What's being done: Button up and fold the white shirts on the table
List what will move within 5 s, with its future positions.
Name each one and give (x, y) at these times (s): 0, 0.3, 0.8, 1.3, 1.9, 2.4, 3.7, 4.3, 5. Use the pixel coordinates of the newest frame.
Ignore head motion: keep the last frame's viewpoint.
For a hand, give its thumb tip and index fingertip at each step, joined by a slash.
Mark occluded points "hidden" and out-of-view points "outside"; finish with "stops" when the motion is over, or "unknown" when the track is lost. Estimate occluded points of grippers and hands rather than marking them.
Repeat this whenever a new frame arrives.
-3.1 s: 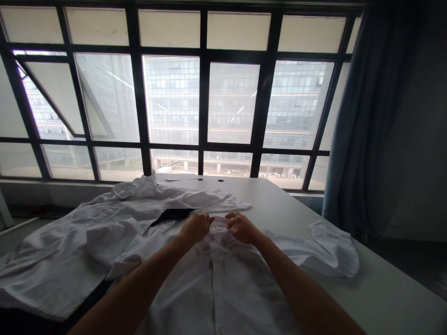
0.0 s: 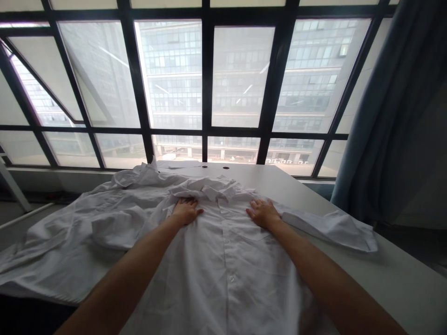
white button-up shirt: (223, 253) (226, 254) (230, 315) (234, 310) outside (233, 293) (238, 327) (236, 318) (232, 319)
left hand: (202, 209)/(200, 202) (225, 239)/(227, 226) outside outside outside outside/(185, 289) outside (219, 314)/(224, 313) (207, 270)/(224, 261)
right hand: (247, 209)/(249, 203) (239, 227)/(238, 218) outside outside outside outside/(288, 272) unknown

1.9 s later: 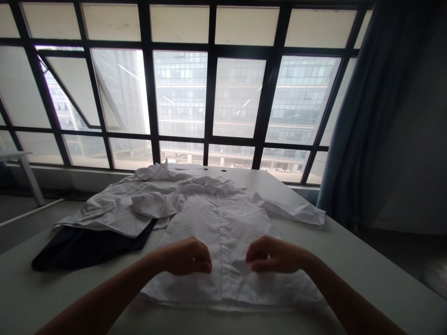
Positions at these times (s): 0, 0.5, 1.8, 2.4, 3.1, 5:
white button-up shirt: (222, 233) (224, 237) (225, 241) (225, 243) (223, 244) (225, 237)
left hand: (210, 272)/(209, 274) (192, 254)/(194, 235) (226, 255)/(230, 253) (215, 234)/(218, 235) (209, 224)/(219, 220) (196, 186)/(192, 191)
right hand: (252, 270)/(247, 266) (269, 263)/(260, 230) unknown

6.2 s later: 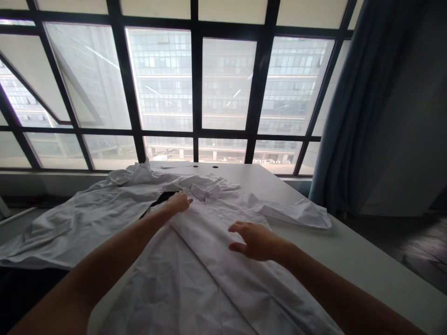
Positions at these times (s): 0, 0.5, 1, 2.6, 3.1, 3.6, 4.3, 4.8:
white button-up shirt: (210, 249) (202, 257) (199, 257) (210, 249) (215, 245) (214, 250) (216, 255) (214, 251)
left hand: (192, 200)/(186, 195) (179, 219)/(175, 214) (165, 218)/(161, 224) (183, 195)/(179, 194) (187, 196)/(184, 196) (196, 203)/(195, 199) (194, 218)/(195, 209) (195, 220)/(194, 213)
right hand: (231, 248)/(229, 234) (204, 247)/(203, 229) (204, 247)/(201, 227) (209, 255)/(210, 229) (201, 258)/(201, 233) (202, 259)/(201, 234) (291, 203)/(297, 207) (307, 200)/(304, 202)

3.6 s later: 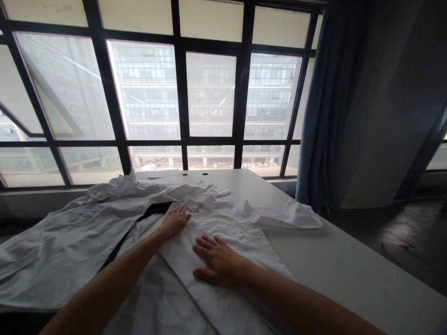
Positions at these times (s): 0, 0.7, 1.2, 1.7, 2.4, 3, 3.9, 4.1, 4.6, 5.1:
white button-up shirt: (206, 262) (209, 267) (207, 263) (193, 295) (195, 296) (199, 287) (200, 250) (201, 247) (202, 248) (198, 232)
left hand: (186, 214)/(185, 209) (185, 230)/(185, 220) (185, 232)/(185, 224) (152, 232)/(167, 246) (137, 325)/(158, 310) (175, 291)/(177, 284) (179, 214)/(176, 211) (178, 204)/(174, 207) (174, 194)/(171, 196) (176, 180)/(165, 175)
right hand: (193, 275)/(191, 247) (279, 206)/(284, 209) (292, 201)/(290, 204) (188, 314)/(183, 267) (242, 247)/(238, 238) (248, 234)/(251, 231) (222, 204)/(226, 201) (222, 201)/(224, 201) (224, 191)/(224, 191) (220, 176)/(225, 170)

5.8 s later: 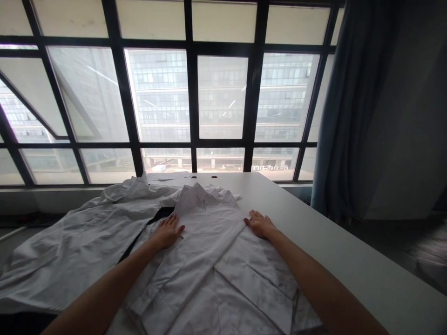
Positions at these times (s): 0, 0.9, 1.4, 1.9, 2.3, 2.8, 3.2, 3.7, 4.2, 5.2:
white button-up shirt: (212, 251) (213, 263) (233, 262) (223, 270) (216, 265) (217, 267) (217, 279) (221, 298) (220, 291) (216, 281)
left hand: (182, 227)/(178, 219) (151, 275)/(147, 271) (219, 289)/(220, 274) (205, 289)/(211, 275) (209, 291)/(213, 270) (216, 307)/(217, 274) outside/(218, 306) (213, 323)/(216, 283) (214, 251)/(210, 249) (204, 215)/(201, 210)
right hand: (246, 219)/(250, 212) (275, 260)/(274, 256) (276, 259)/(270, 250) (255, 270)/(246, 248) (226, 294)/(219, 263) (223, 283)/(221, 261) outside/(225, 284) (230, 295)/(225, 267) (226, 295)/(223, 270) outside/(191, 302)

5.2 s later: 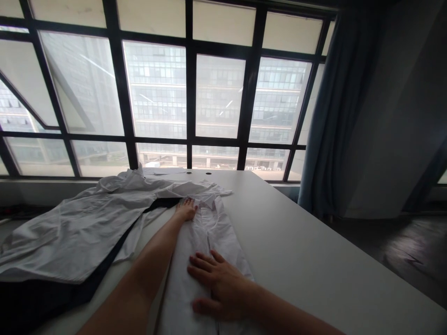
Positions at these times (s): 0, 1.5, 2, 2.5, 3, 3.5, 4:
white button-up shirt: (206, 259) (209, 248) (209, 242) (204, 232) (206, 245) (209, 267) (209, 244)
left hand: (197, 205)/(194, 201) (198, 215)/(199, 212) (191, 197)/(190, 198) (188, 184)/(184, 179) (176, 245)/(188, 237) (166, 312)/(194, 286) (190, 230)/(194, 233)
right hand: (192, 316)/(184, 269) (216, 197)/(219, 201) (219, 196)/(220, 198) (216, 185)/(219, 182) (234, 235)/(223, 227) (243, 290)/(225, 274) (226, 227)/(226, 235)

